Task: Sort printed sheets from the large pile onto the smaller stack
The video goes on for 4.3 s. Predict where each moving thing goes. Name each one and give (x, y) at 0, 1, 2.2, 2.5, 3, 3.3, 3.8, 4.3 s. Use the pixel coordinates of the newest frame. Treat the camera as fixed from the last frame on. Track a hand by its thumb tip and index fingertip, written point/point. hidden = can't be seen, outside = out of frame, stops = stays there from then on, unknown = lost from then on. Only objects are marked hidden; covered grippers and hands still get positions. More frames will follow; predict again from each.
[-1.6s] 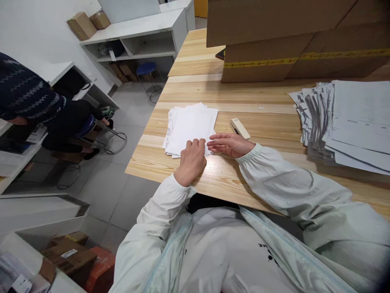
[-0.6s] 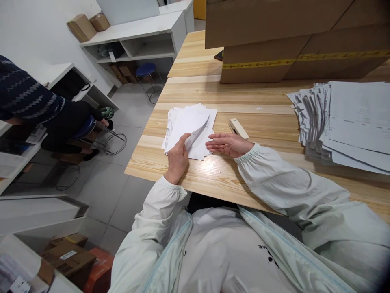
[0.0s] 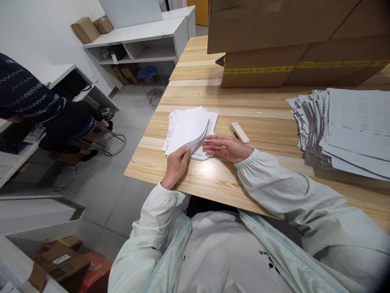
blank-faced set of white sheets: (189, 132) (187, 135) (255, 170) (252, 176) (255, 168) (269, 199) (270, 181) (278, 175)
left hand: (189, 151)/(185, 163) (199, 162)/(201, 166) (242, 169)/(238, 162) (237, 175)/(237, 169) (237, 167)/(230, 156) (238, 178)/(223, 162) (247, 171)/(249, 164) (249, 166)/(252, 158)
right hand: (210, 142)/(206, 139) (194, 133)/(197, 136) (264, 166)/(266, 157) (248, 170)/(247, 163) (255, 168)/(253, 163) (280, 172)/(274, 161) (279, 160)/(274, 151) (302, 158)/(288, 153)

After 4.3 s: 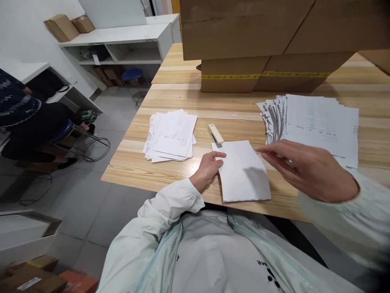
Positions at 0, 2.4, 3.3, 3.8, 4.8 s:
blank-faced set of white sheets: (243, 171) (298, 124) stops
left hand: (223, 164)/(226, 157) (184, 159)/(182, 151) (173, 143)/(171, 151) (179, 140)/(173, 142) (169, 142)/(175, 138)
right hand: (260, 155)/(251, 151) (284, 152)/(284, 133) (184, 139)/(181, 133) (176, 143)/(176, 137) (192, 131)/(193, 123)

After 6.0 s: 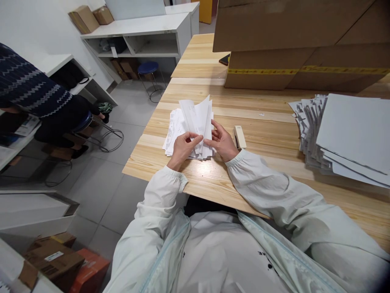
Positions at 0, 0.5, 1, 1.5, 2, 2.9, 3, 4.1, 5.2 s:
set of lightly printed sheets: (196, 126) (196, 126) (192, 125) (198, 124) (218, 151) (244, 167) (244, 169) (266, 190) (266, 191)
left hand: (202, 136)/(199, 139) (198, 138)/(195, 142) (196, 135)/(196, 142) (207, 143)/(209, 143) (173, 142)/(181, 134) (232, 171)/(232, 165) (234, 171)/(232, 165) (259, 191)/(255, 179) (250, 178)/(250, 162)
right hand: (202, 140)/(209, 119) (203, 143)/(212, 119) (208, 136)/(206, 125) (201, 130)/(202, 131) (228, 157)/(230, 150) (252, 171)/(253, 167) (253, 172)/(254, 167) (282, 172)/(274, 172) (231, 115)/(227, 122)

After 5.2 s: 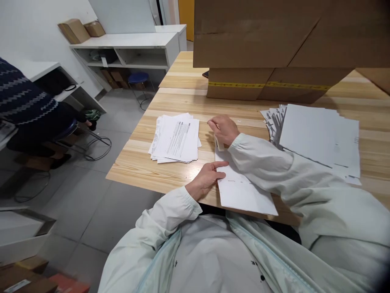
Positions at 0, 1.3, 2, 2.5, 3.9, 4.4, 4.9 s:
set of lightly printed sheets: (244, 189) hidden (314, 136) stops
left hand: (228, 178)/(230, 164) (192, 159)/(195, 153) (183, 162)/(185, 153) (183, 163)/(183, 150) (183, 161)/(184, 150) (177, 152)/(178, 159) (186, 163)/(188, 164)

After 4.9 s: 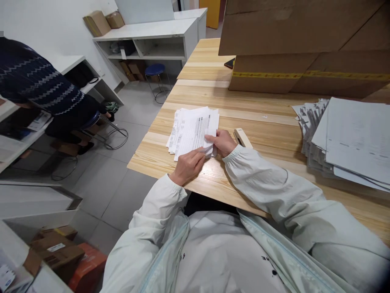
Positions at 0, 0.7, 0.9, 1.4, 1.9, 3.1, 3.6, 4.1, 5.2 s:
set of sheets with bold headings and dense text: (198, 135) (238, 163) (237, 162) (259, 166) (258, 172) (267, 195) (271, 184) (266, 191) (232, 182)
left hand: (205, 159)/(207, 161) (201, 151)/(211, 150) (202, 151)/(212, 148) (240, 170)/(241, 168) (253, 175)/(247, 167) (244, 184)/(252, 182) (247, 170)/(255, 166) (245, 168)/(251, 162) (212, 179)/(208, 181)
right hand: (201, 136)/(206, 136) (257, 156)/(247, 161) (254, 156)/(248, 162) (269, 170)/(289, 150) (258, 175)/(262, 172) (277, 170)/(275, 176) (331, 178)/(324, 164) (230, 121)/(226, 124) (280, 188)/(267, 169)

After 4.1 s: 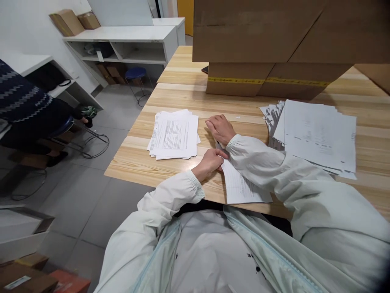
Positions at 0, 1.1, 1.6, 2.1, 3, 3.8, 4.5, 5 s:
set of sheets with bold headings and dense text: (243, 184) (210, 179) (256, 157) (307, 133) stops
left hand: (223, 164)/(227, 158) (190, 177)/(187, 180) (193, 180)/(197, 177) (201, 180)/(197, 183) (189, 157)/(187, 145) (170, 147)/(180, 144) (180, 150)/(184, 144) (188, 159)/(187, 144)
right hand: (207, 122)/(205, 125) (247, 178)/(238, 163) unknown

